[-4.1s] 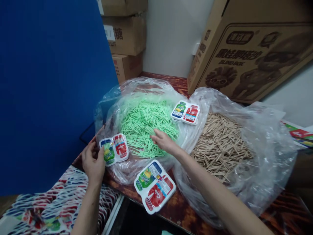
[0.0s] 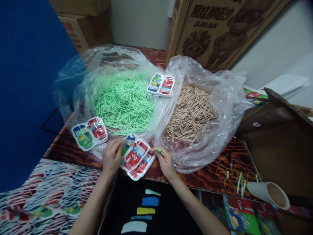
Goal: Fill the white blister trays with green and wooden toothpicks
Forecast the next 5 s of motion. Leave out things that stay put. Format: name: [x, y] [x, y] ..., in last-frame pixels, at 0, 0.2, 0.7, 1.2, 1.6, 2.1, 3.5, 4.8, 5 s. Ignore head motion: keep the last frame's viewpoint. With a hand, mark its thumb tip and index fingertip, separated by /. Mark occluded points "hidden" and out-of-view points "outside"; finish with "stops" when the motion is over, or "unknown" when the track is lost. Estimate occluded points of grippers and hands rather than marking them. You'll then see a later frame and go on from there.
white pouch with green and red can print: [134, 153] [135, 158] [138, 161] [146, 158] [151, 153] [154, 153] [165, 158] [153, 153] [150, 154]
bunch of green toothpicks: [160, 152] [167, 147] [141, 121] [148, 126] [153, 135] hidden hidden hidden hidden
left hand: [124, 144]/[127, 143] [126, 146]/[129, 147] [130, 150]/[134, 151] [139, 148]/[141, 148] [141, 145]/[143, 143] [145, 146]/[148, 148] [166, 156]/[165, 157] [156, 151]/[154, 153] [153, 152]/[151, 153]
right hand: [155, 151]/[151, 154] [161, 144]/[159, 145] [138, 122]/[138, 123] [147, 117]/[147, 120] [152, 140]/[149, 127] [158, 143]/[153, 140] [165, 148]/[173, 158] [179, 134]/[178, 134] [182, 134]/[181, 134]

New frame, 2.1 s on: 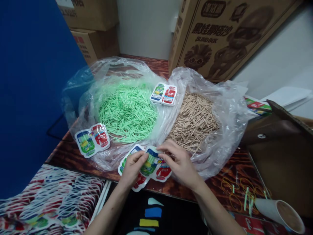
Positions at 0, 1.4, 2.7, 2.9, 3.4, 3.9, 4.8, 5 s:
white pouch with green and red can print: [156, 164] [169, 170] [156, 164] [153, 164] [149, 165] [146, 165] [152, 167] [151, 166]
bunch of wooden toothpicks: hidden hidden hidden hidden hidden [197, 135] [183, 146] [178, 152]
left hand: [147, 155]/[150, 158] [168, 167]/[167, 168] [158, 161]/[155, 163] [155, 162]/[152, 163] [151, 161]/[150, 161] [149, 160]/[147, 160] [155, 163]/[152, 162] [153, 163]/[151, 161]
right hand: [161, 153]/[155, 151] [167, 159]/[175, 170] [181, 143]/[180, 143] [185, 144]/[184, 144] [185, 140]/[184, 144] [196, 135]/[196, 140] [180, 140]/[179, 145] [174, 150]/[171, 148]

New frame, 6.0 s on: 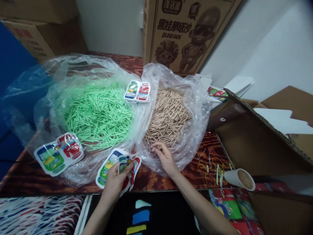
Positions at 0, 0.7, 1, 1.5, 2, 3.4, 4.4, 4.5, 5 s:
white pouch with green and red can print: [128, 168] [127, 167] [120, 166] [121, 166] [124, 166] [141, 166] [142, 165] [141, 163] [133, 164]
bunch of wooden toothpicks: [159, 148] [159, 152] [158, 153] [157, 153] [158, 152] [156, 139] [146, 147] [144, 147] hidden
left hand: [133, 164]/[132, 162] [131, 163]/[130, 162] [127, 160]/[125, 158] [127, 161]/[126, 160] [130, 162]/[129, 159] [139, 163]/[140, 159] [139, 162]/[139, 161] [138, 161]/[138, 160] [132, 160]/[133, 159]
right hand: [156, 148]/[153, 146] [154, 152]/[151, 154] [154, 152]/[151, 155] [154, 152]/[150, 155] [153, 152]/[150, 154] [154, 131]/[153, 134] [141, 153]/[138, 152] [144, 151]/[139, 144] [140, 156]/[134, 157]

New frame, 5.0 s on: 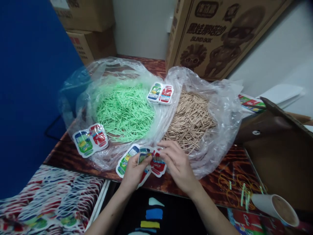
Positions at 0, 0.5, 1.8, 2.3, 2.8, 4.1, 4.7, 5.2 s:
white pouch with green and red can print: [152, 161] [92, 142] [88, 138] stops
white pouch with green and red can print: [129, 163] [129, 163] [129, 163] [129, 163] [129, 163] [139, 165] [137, 165] [136, 164]
bunch of green toothpicks: hidden hidden [132, 121] [150, 112] [152, 126] [158, 166] [159, 174] [159, 160]
left hand: [152, 157]/[153, 157] [92, 139]/[91, 138] unknown
right hand: [163, 154]/[157, 154] [145, 148]/[140, 148] [129, 124]/[128, 126] [145, 107]/[145, 109] [143, 120]/[145, 121] [155, 167]/[152, 168] [155, 173]/[149, 173] [156, 160]/[150, 160]

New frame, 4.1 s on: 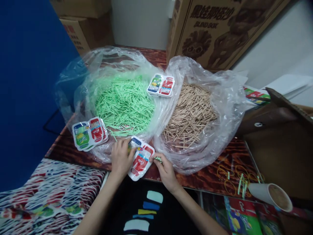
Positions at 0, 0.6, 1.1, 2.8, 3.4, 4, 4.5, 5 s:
white pouch with green and red can print: [139, 157] [137, 157] [136, 156] [136, 156] [144, 157] [149, 152] [146, 151] [156, 159]
bunch of green toothpicks: [158, 159] [159, 166] [159, 152] [135, 114] [148, 127] hidden hidden hidden
left hand: [134, 146]/[132, 139] [133, 145]/[128, 140] [128, 146]/[126, 144] [126, 143]/[130, 145] [140, 144]/[142, 147] [140, 141]/[143, 140] [145, 150]/[143, 148] [158, 157]/[157, 155]
right hand: [156, 159]/[152, 160] [155, 165]/[150, 165] [156, 152]/[150, 153] [133, 116]/[133, 118] [147, 118]/[148, 119] [150, 140]/[144, 132] [155, 143]/[150, 141] [158, 147]/[163, 158]

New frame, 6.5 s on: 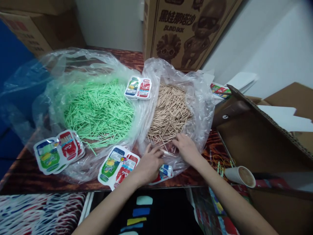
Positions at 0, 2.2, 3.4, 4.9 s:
white pouch with green and red can print: [162, 172] [153, 152] [127, 156] [126, 157]
bunch of wooden toothpicks: hidden hidden [160, 151] [163, 144]
left hand: [158, 167]/[164, 168] [151, 149]/[154, 144] [129, 156]/[126, 155] [128, 157]/[127, 157]

